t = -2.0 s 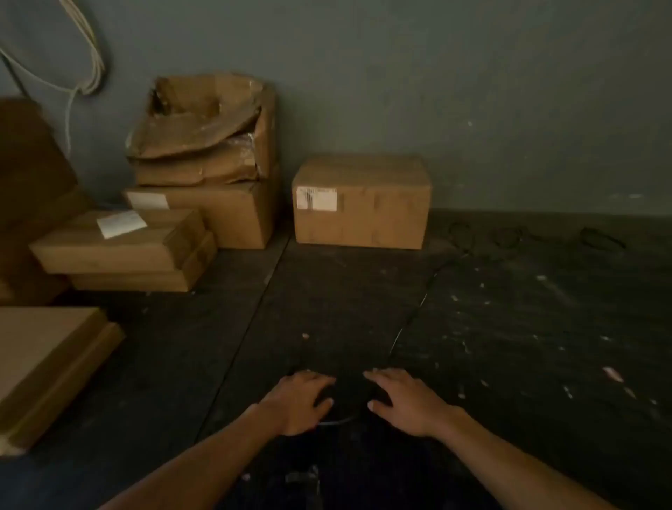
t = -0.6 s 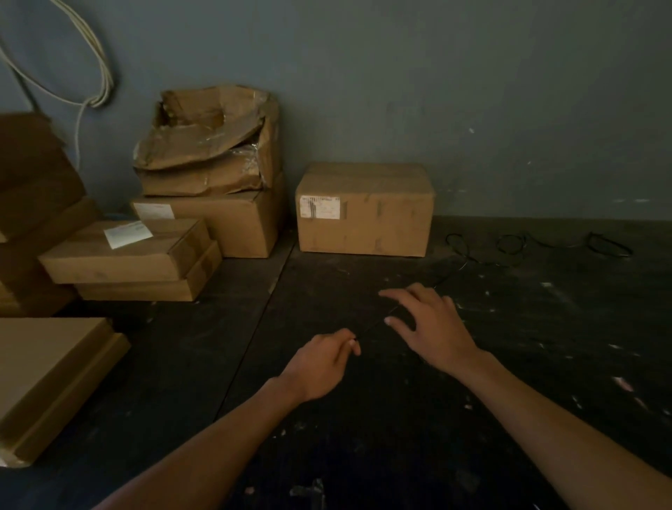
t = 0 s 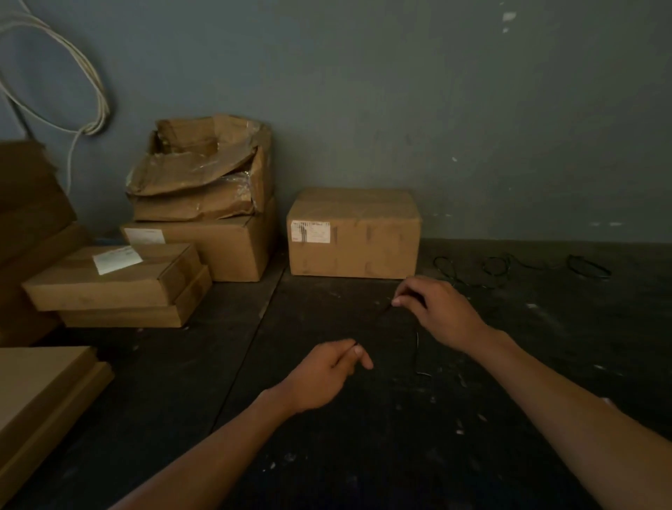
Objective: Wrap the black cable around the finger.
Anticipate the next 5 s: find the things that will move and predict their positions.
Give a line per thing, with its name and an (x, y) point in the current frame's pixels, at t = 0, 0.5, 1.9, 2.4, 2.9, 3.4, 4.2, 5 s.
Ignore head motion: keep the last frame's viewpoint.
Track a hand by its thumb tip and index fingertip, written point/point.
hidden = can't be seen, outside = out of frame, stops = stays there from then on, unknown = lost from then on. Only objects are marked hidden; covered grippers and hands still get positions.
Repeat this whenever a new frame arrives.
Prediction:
thin black cable: (417, 334) (403, 298) (370, 290) (391, 320) (374, 275) (341, 282) (363, 334) (347, 284)
left hand: (357, 345)/(371, 360) (372, 242)/(402, 235) (360, 279)/(381, 274) (394, 324)/(426, 327) (389, 238)/(429, 228) (343, 233)/(364, 223) (375, 302)/(402, 298) (347, 243)/(376, 229)
right hand: (393, 299)/(393, 301) (396, 300)/(386, 303) (386, 258)/(389, 254) (406, 252)/(404, 252) (416, 299)/(407, 305) (339, 359)/(338, 367) (376, 261)/(382, 254) (362, 331)/(352, 337)

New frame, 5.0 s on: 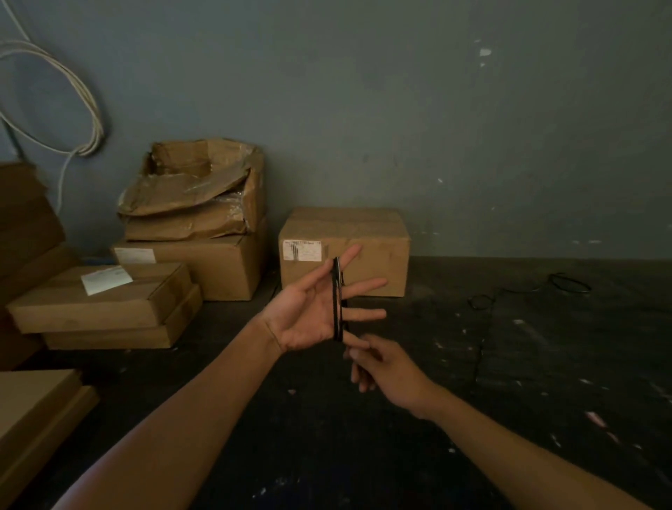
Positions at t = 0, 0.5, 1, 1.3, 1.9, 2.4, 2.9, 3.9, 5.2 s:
thin black cable: (338, 302) (315, 304) (334, 341) (348, 351) (345, 308) (319, 282) (330, 321) (346, 322) (325, 315)
left hand: (338, 262)/(365, 249) (306, 263)/(325, 249) (338, 309)/(361, 302) (356, 319)/(385, 313) (345, 272)/(376, 258) (309, 243)/(330, 227) (331, 291)/(354, 279) (352, 286)/(386, 277) (320, 282)/(337, 271)
right hand: (353, 348)/(343, 354) (329, 359)/(324, 350) (352, 284)/(354, 281) (364, 266)/(362, 268) (371, 312)/(363, 321) (331, 350)/(322, 361) (345, 308)/(346, 309) (381, 282)/(373, 288) (339, 333)/(342, 340)

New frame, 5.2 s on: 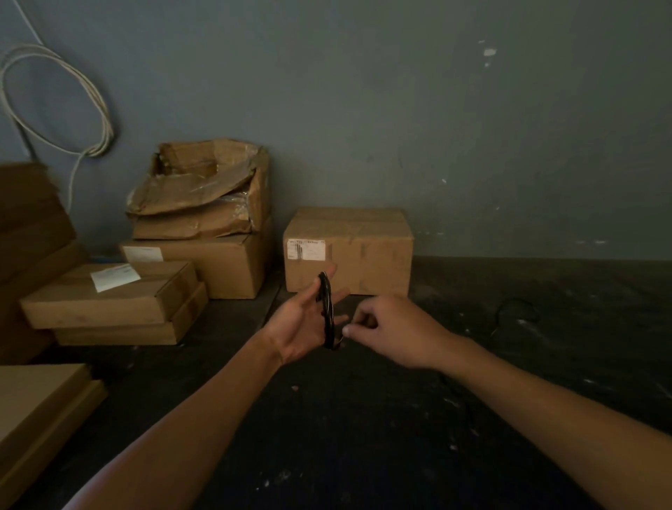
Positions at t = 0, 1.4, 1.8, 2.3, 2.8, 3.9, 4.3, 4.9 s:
thin black cable: (328, 311) (347, 297) (331, 289) (335, 323) (349, 345) (336, 283) (324, 300) (343, 345)
left hand: (322, 279)/(340, 268) (344, 262)/(373, 250) (326, 255)/(346, 241) (336, 295)/(356, 285) (357, 315)/(382, 309) (331, 250)/(356, 236) (322, 270)/(342, 257) (349, 319)/(367, 315)
right hand: (341, 328)/(344, 335) (360, 344)/(345, 350) (330, 359)/(319, 373) (348, 308)/(345, 314) (360, 285)/(366, 281) (338, 358)/(322, 370) (327, 359)/(324, 368) (354, 297)/(361, 295)

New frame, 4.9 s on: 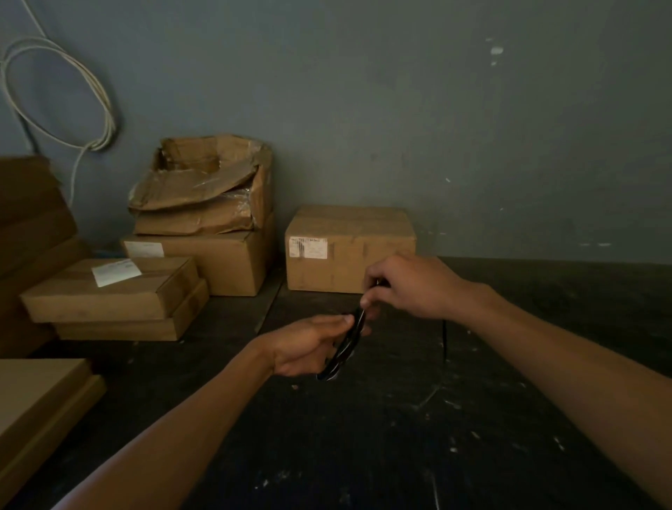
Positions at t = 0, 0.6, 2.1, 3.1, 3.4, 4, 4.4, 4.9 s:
thin black cable: (345, 346) (351, 333) (335, 333) (360, 310) (354, 297) (323, 310) (327, 331) (350, 364)
left hand: (352, 320)/(370, 316) (358, 305)/(387, 296) (337, 303)/(360, 302) (360, 277)/(394, 261) (353, 261)/(383, 248) (318, 280)/(335, 266) (328, 303)/(346, 291) (363, 339)/(387, 345)
right hand: (358, 298)/(364, 295) (376, 286)/(371, 294) (353, 306)/(355, 306) (383, 334)/(377, 347) (352, 365)/(350, 379) (346, 361)/(345, 378) (372, 344)/(382, 360) (382, 309)/(386, 318)

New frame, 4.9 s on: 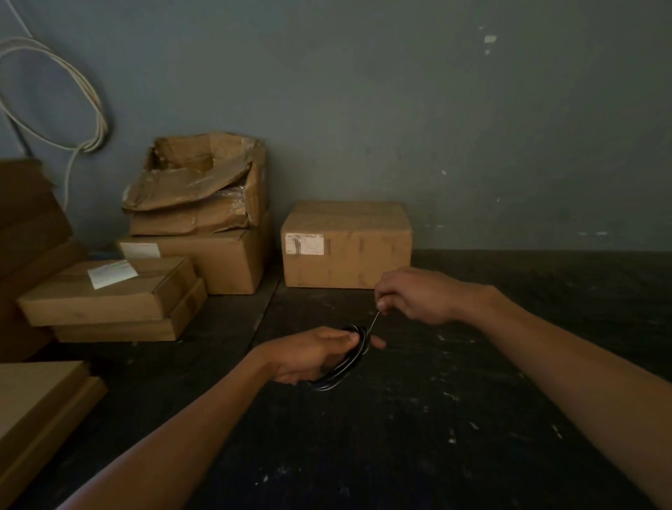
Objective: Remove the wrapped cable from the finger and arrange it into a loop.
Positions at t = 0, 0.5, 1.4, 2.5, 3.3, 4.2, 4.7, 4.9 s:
thin black cable: (344, 359) (349, 341) (333, 335) (393, 439) (387, 488) (372, 399) (362, 386) (360, 379)
short black tie strap: hidden hidden hidden hidden outside (380, 367) (361, 355) (360, 349)
left hand: (357, 333)/(381, 339) (346, 298)/(338, 324) (312, 289)/(304, 320) (379, 398)/(387, 402) (378, 440)/(385, 445) (372, 352)/(379, 369) (353, 339)/(364, 352) (348, 335)/(358, 347)
right hand: (375, 304)/(379, 312) (374, 299)/(371, 298) (346, 322)/(346, 303) (390, 408)/(390, 402) outside (387, 364)/(379, 356) (375, 363)/(367, 362) (366, 364)/(367, 364)

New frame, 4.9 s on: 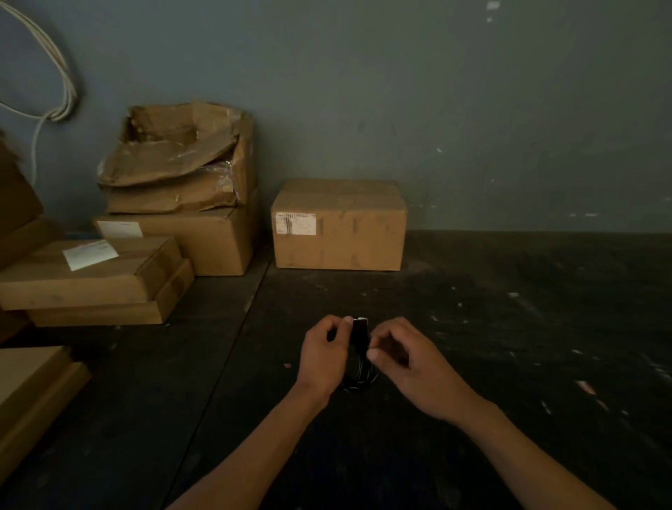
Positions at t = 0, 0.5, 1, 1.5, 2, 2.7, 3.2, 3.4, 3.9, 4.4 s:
thin black cable: (359, 364) (359, 365) (364, 349) (370, 366) (369, 364) (367, 378) (368, 380) (371, 384) (382, 382) (384, 364)
short black tie strap: (360, 333) (370, 341) (365, 360) (367, 343) (360, 341) (366, 349) (367, 354) (371, 355) (390, 353) (410, 361)
left hand: (347, 318)/(357, 331) (357, 325)/(365, 333) (345, 319)/(346, 320) (354, 341)/(359, 345) (350, 340)/(353, 343) (353, 350)/(363, 352) (356, 352)/(364, 354) (362, 353)/(370, 357) (369, 347)/(370, 353) (362, 363)/(375, 361)
right hand: (367, 348)/(369, 349) (368, 358)/(362, 352) (372, 374)/(364, 374) (365, 364)/(359, 364) (370, 367)/(361, 356) (372, 366)/(369, 363) (372, 363)/(365, 347) (377, 357)/(374, 350) (397, 347)/(391, 337) (416, 362)/(414, 352)

